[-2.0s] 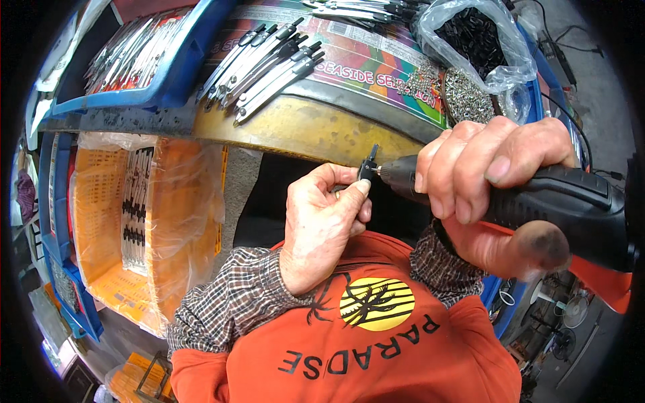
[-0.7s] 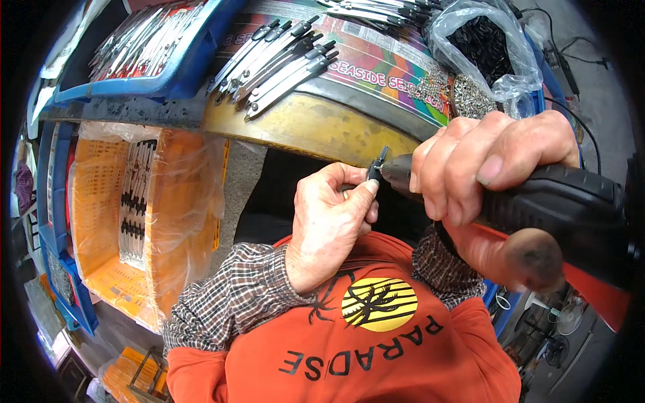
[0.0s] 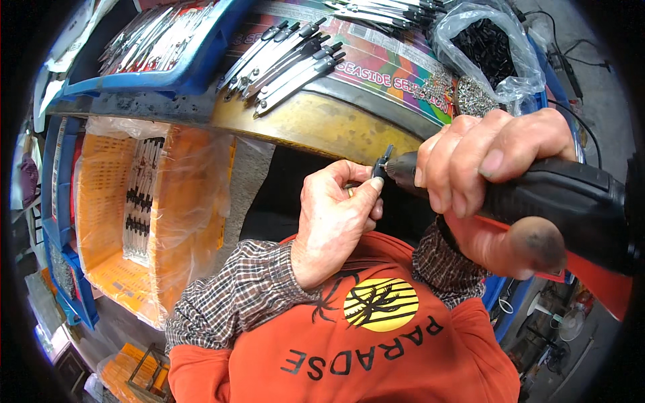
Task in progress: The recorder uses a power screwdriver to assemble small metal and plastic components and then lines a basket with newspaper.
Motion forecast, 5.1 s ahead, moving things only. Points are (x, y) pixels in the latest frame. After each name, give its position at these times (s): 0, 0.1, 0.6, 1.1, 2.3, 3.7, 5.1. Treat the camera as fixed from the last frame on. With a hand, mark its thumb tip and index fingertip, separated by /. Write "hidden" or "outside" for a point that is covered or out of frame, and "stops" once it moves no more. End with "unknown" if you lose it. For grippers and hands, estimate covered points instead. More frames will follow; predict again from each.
black and orange power screwdriver: (529, 196) (534, 201) (562, 227) (575, 210) (574, 182) (559, 149) (567, 172)
metal drawing compass with black head: (379, 173) (381, 172) (355, 148) (303, 72) hidden hidden hidden
metal drawing compass with black head: hidden hidden hidden hidden (380, 23) (402, 104) (407, 120)
left hand: (379, 180)/(378, 182) (381, 178)/(379, 184) (345, 153)/(351, 142) (300, 70)/(324, 51) (383, 34)/(383, 24) (408, 113)/(421, 98) (398, 125)/(424, 114)
right hand: (539, 260)/(495, 137) (537, 272)/(494, 141) (562, 288)/(552, 198) (570, 231)/(546, 168) (574, 195)/(548, 149) (582, 151)/(552, 115) (600, 200)/(577, 147)

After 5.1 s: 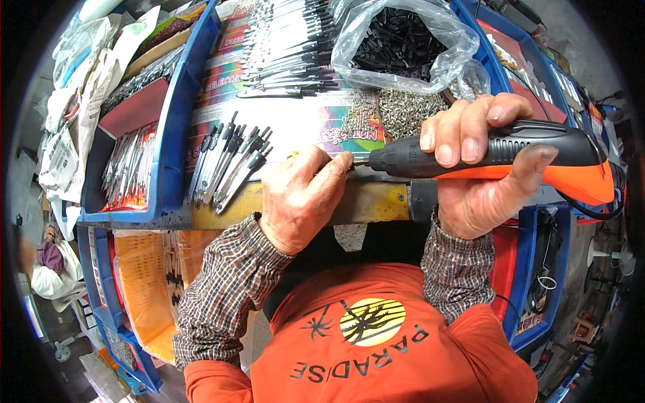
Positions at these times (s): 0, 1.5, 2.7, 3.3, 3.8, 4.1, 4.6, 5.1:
black and orange power screwdriver: (494, 153) (501, 156) (504, 171) (497, 182) (471, 213) (449, 230) (431, 240) (412, 250)
metal drawing compass with black head: (335, 166) (340, 173) (335, 183) (336, 197) (317, 230) (317, 235) (325, 232) (332, 223)
left hand: (331, 173)/(344, 155) (333, 181)/(350, 161) (332, 186)/(342, 170) (334, 200)/(342, 185) (320, 235)/(322, 218) (319, 240)/(321, 224) (329, 235)/(333, 226) (332, 225)/(334, 224)
right hand: (562, 162)/(498, 112) (558, 153)/(500, 114) (556, 168)/(513, 130) (567, 193)/(510, 139) (548, 256)/(481, 172) (523, 278)/(450, 189) unknown

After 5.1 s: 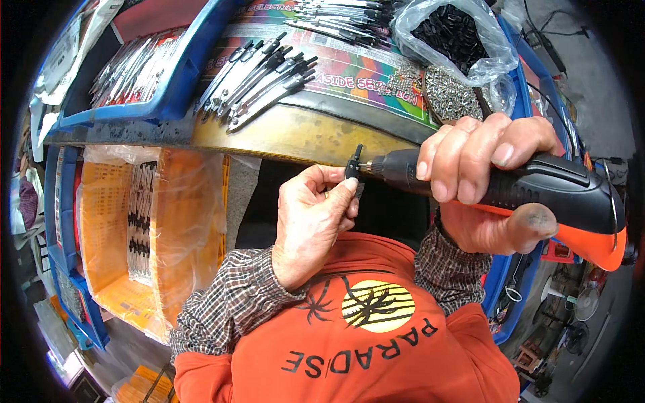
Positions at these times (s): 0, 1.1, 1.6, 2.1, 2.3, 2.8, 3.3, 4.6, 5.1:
black and orange power screwdriver: (504, 186) hidden hidden hidden hidden (463, 154) (464, 158) (552, 70) (501, 15)
metal drawing compass with black head: (352, 176) (354, 174) (356, 174) (354, 174) (355, 174) (355, 174) (355, 175) (266, 86) hidden
left hand: (353, 178)/(351, 179) (357, 180)/(354, 183) (357, 178)/(356, 181) (355, 179)/(356, 181) (356, 179)/(356, 180) (356, 178)/(356, 184) (356, 178)/(356, 184) (263, 79)/(276, 56) (274, 75)/(282, 52)

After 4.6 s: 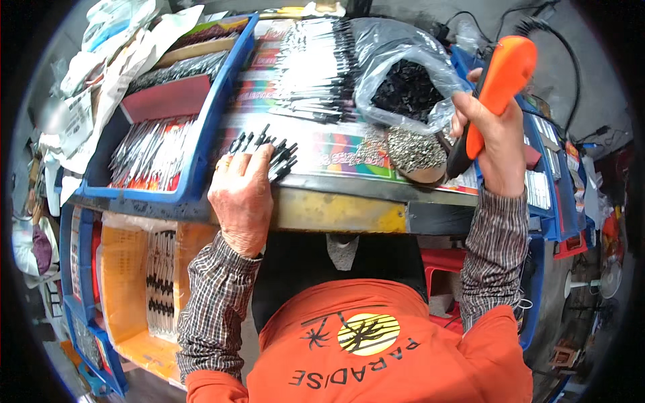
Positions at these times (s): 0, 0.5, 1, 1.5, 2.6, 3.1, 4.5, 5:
black and orange power screwdriver: (491, 101) (453, 50) (427, 39) (419, 34) (383, 28) stops
large newspaper sheet: (73, 119) (73, 119) (73, 119) (73, 119) (84, 113) (87, 120) (71, 145) (65, 153)
red-handled pliers: hidden hidden hidden hidden (89, 79) (89, 79) (110, 60) (100, 84)
left hand: (261, 165)/(268, 146) (269, 158)/(272, 138) (277, 196)/(278, 174) (194, 215)/(189, 194) (80, 131)/(69, 135) (84, 133)/(79, 140) (69, 151)/(70, 160) (73, 153)/(71, 167)
right hand: (455, 94)/(466, 83) (436, 43)/(452, 35) (425, 43)/(437, 36) (423, 51)/(434, 36) (126, 59)/(133, 47) (108, 76)/(104, 58) (120, 43)/(137, 34) (104, 72)/(116, 49)

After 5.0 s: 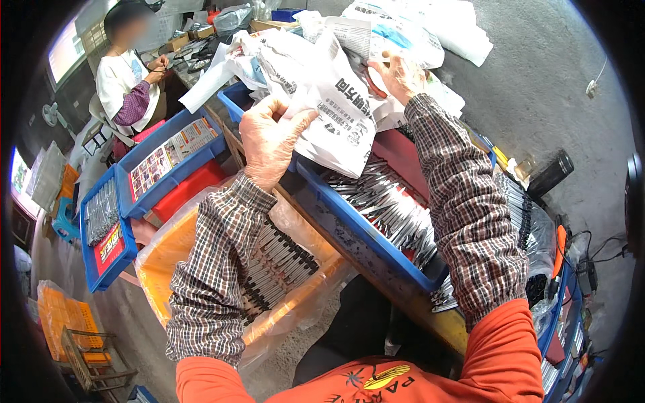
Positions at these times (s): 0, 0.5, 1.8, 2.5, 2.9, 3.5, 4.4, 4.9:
large newspaper sheet: (333, 111) (322, 111) (343, 123) (344, 107) (353, 131) (359, 163) (362, 188) (364, 191)
left hand: (319, 111)/(301, 118) (294, 114)/(282, 124) (324, 141)/(307, 145) (288, 158)/(278, 152) (318, 107)/(300, 96) (289, 138)/(290, 139) (286, 179)/(286, 172) (285, 199)/(287, 201)
right hand: (369, 65)/(387, 56) (373, 69)/(374, 63) (347, 76)/(361, 65) (406, 69)/(399, 70) (407, 95)/(401, 88) (460, 117)/(453, 119) (457, 125)/(449, 124) (457, 123)/(448, 125)

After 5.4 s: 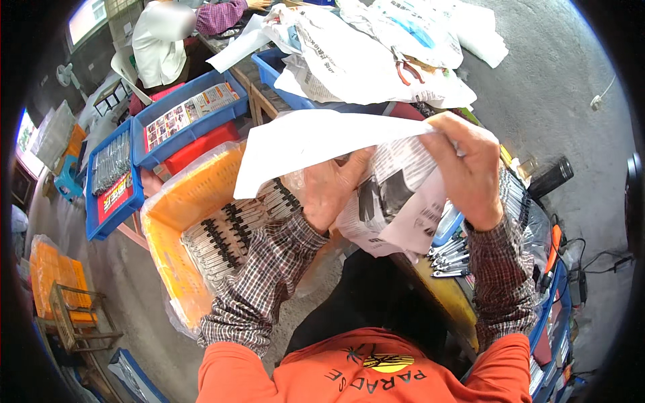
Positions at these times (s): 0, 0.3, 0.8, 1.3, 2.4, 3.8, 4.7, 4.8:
large newspaper sheet: (373, 166) (361, 179) (368, 190) (352, 187) (373, 198) (388, 190) (413, 131) (422, 121)
narrow piece of newspaper: hidden hidden hidden hidden hidden (304, 255) (254, 246) (247, 238)
left hand: (366, 146)/(356, 138) (365, 166)/(359, 154) (277, 193)/(280, 185) (255, 206)/(258, 192) (301, 212)/(268, 206) (277, 242)/(274, 221) (232, 244)/(233, 236) (228, 241)/(227, 234)
right hand: (425, 134)/(423, 127) (402, 160)/(403, 148) (461, 106)/(457, 106) (460, 105)/(454, 105) (457, 108)/(447, 82) (473, 29)/(449, 26) (520, 102)/(515, 90) (516, 98)/(510, 95)

